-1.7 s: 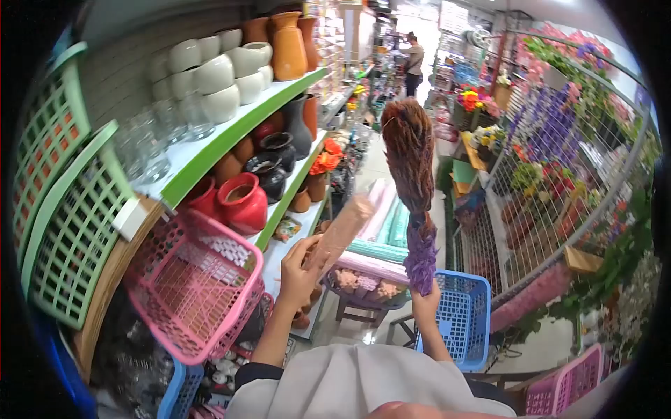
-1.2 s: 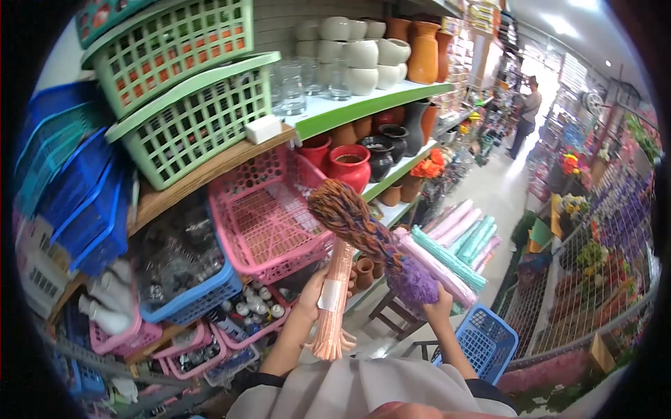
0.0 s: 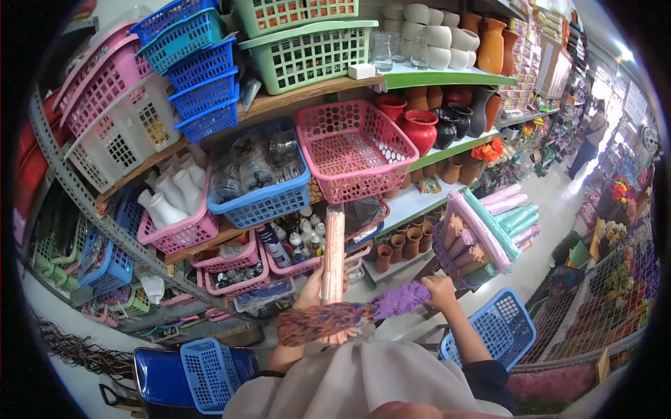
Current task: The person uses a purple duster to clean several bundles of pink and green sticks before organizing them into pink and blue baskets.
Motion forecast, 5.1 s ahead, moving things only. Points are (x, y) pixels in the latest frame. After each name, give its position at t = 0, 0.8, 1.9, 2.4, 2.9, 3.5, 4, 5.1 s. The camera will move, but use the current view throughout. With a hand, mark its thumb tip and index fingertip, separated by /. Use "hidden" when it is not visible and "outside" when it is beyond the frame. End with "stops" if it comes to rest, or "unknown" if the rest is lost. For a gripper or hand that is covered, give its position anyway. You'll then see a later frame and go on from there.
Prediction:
purple and brown duster: (362, 313) (349, 317) (314, 193) (273, 158) (280, 156) stops
peach stick bundle: (333, 272) (318, 284) (266, 284) (237, 259) (253, 201) (329, 156) (384, 139) (319, 168)
left hand: (320, 258)/(343, 263) (310, 276)/(327, 276) (253, 274)/(269, 265) (221, 248)/(243, 244) (242, 192)/(253, 185) (273, 155)/(255, 139) (348, 184)/(337, 159) (363, 175)/(354, 174)
right hand: (420, 295)/(424, 284) (407, 298)/(405, 287) (347, 248)/(349, 231) (283, 181)/(292, 171) (276, 225)/(277, 208) (389, 179)/(382, 156) (406, 115)/(393, 109) (308, 148)/(311, 148)

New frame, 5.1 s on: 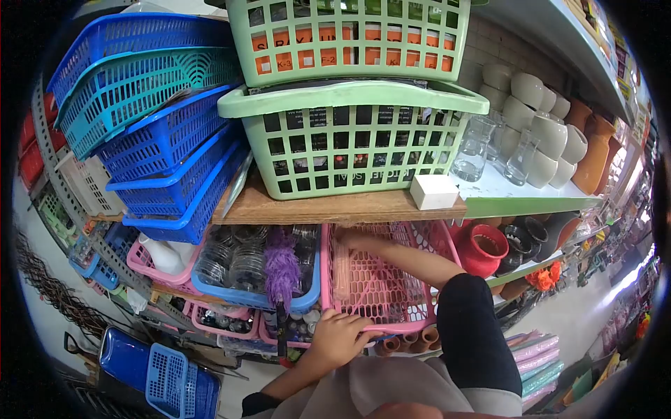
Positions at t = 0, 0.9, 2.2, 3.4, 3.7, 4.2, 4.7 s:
purple and brown duster: (280, 267) (280, 267) (280, 267) (274, 259) (282, 296) (288, 342) outside
peach stick bundle: (342, 264) (343, 250) stops
pink stick bundle: outside outside (510, 409) (202, 375) (178, 374) (216, 376) (231, 379)
left hand: (375, 335)/(367, 325) (408, 362)/(418, 347) (484, 407)/(503, 396) (210, 388)/(208, 371) (181, 377)/(195, 362) (222, 364)/(247, 368) (235, 372)/(260, 375)
right hand: (337, 236)/(343, 232) (448, 329)/(463, 298) outside (277, 287)/(291, 259) (295, 342)/(307, 307) (341, 405)/(343, 385) outside/(336, 409)

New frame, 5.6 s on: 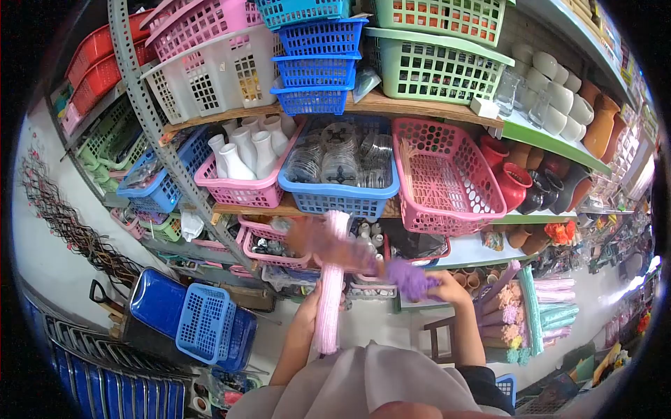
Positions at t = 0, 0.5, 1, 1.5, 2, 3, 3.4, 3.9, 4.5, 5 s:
purple and brown duster: (369, 262) (365, 251) (363, 329) (368, 294) (387, 254) (375, 152) (366, 153) (373, 159) stops
pink stick bundle: (331, 283) (331, 283) (335, 279) (333, 288) (341, 299) (288, 255) (314, 237) (411, 189) (433, 177) (412, 186)
left hand: (315, 282)/(337, 281) (313, 279)/(336, 278) (320, 279)/(343, 283) (329, 286)/(346, 285) (332, 283)/(352, 281) (268, 245)/(291, 238) (298, 221)/(318, 216) (419, 162)/(407, 142) (442, 208)/(436, 208) (437, 212)/(431, 207)
right hand: (423, 296)/(415, 283) (416, 287)/(410, 276) (423, 309)/(412, 298) (428, 308)/(418, 296) (431, 301)/(426, 288) (376, 175)/(387, 153) (361, 173)/(372, 151) (419, 155)/(415, 149) (430, 160)/(430, 162) (416, 181)/(406, 174)

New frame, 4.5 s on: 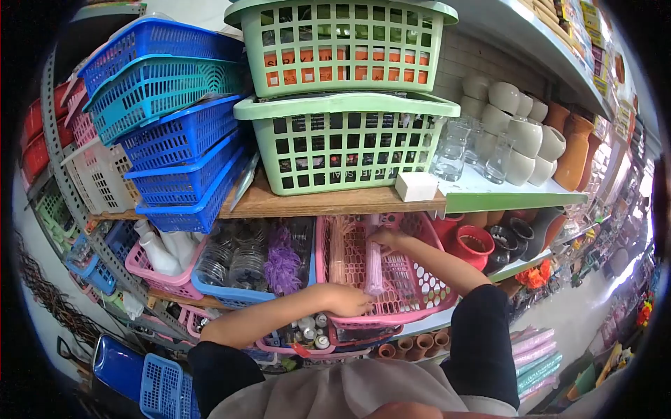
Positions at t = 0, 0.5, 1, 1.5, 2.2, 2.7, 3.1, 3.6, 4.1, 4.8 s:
purple and brown duster: (282, 260) (282, 260) (282, 260) (282, 260) (282, 260) (282, 260) (282, 260) (282, 260) (282, 260) (270, 309)
pink stick bundle: (373, 255) (351, 265) (356, 260) stops
green stick bundle: (501, 389) (501, 389) (501, 389) (501, 389) (501, 389) (505, 384) (510, 386) (456, 369) (264, 354) (207, 353)
left hand: (371, 308)/(368, 304) (367, 311)/(363, 300) (364, 309)/(361, 295) (371, 395)/(396, 373) (471, 402)/(483, 398) (497, 391)/(516, 381) (502, 395)/(520, 384) (429, 383)/(439, 361) (239, 379)/(237, 358) (187, 356)/(204, 349)
right hand: (366, 239)/(367, 239) (353, 262)/(343, 253) (356, 243)/(359, 236) (422, 362)/(421, 339) outside outside/(526, 412) outside/(531, 414) (513, 385)/(527, 345) (278, 281)/(292, 263) (305, 381)/(315, 351)

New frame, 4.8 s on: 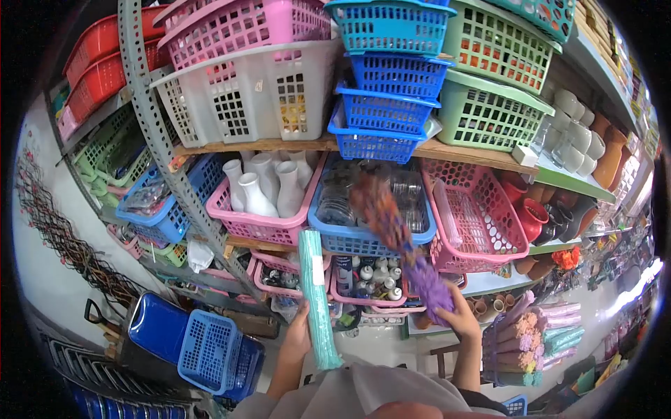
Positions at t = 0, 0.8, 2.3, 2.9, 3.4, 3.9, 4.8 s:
purple and brown duster: (404, 246) (329, 354) (323, 364) (306, 307) (320, 362) (317, 289) (418, 191)
green stick bundle: (317, 299) (289, 310) (279, 322) (279, 331) (278, 329) (285, 334) (287, 313)
left hand: (304, 302)/(320, 294) (279, 316)/(299, 313) (267, 326)/(288, 322) (263, 327)/(284, 320) (260, 325)/(286, 321) (270, 325)/(285, 319) (275, 307)/(292, 300)
right hand: (435, 310)/(442, 282) (383, 334)/(378, 327) (375, 339)/(365, 334) (368, 323)/(361, 317) (371, 334)/(360, 329) (371, 318)/(364, 310) (418, 203)/(428, 187)

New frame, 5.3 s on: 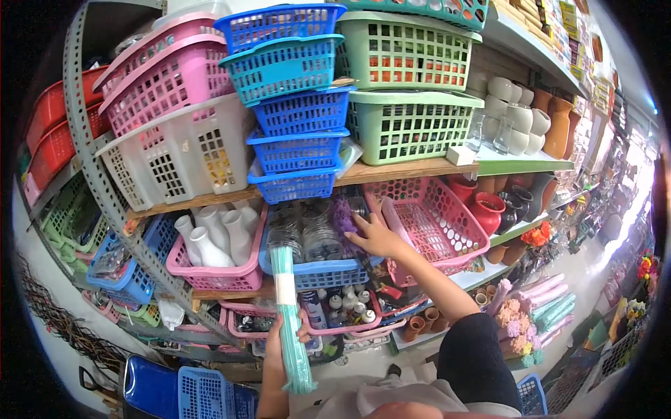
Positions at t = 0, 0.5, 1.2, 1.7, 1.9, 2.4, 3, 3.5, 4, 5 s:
purple and brown duster: (344, 215) (346, 230) stops
green stick bundle: (289, 317) (409, 245) (421, 224) (405, 234) (402, 232) (407, 229) stops
green stick bundle: (556, 310) (556, 310) (556, 310) (556, 310) (556, 310) (556, 310) (556, 310) (556, 310) (557, 311) (481, 246)
left hand: (277, 314)/(295, 305) (410, 234)/(392, 213) (422, 260)/(420, 247) (423, 254)/(426, 233) (423, 261)/(424, 243) (428, 254)/(427, 238) (489, 308)/(499, 288) (534, 313)/(539, 305) (553, 311)/(554, 304) (499, 288)/(495, 272)
right hand: (349, 235)/(356, 213) (411, 225)/(398, 218) (416, 208)/(414, 208) (393, 217)/(391, 213) (394, 219)/(391, 213) (403, 219)/(400, 206) (527, 294)/(524, 279) (547, 345)/(547, 343) (546, 317)/(553, 322) (485, 303)/(487, 284)

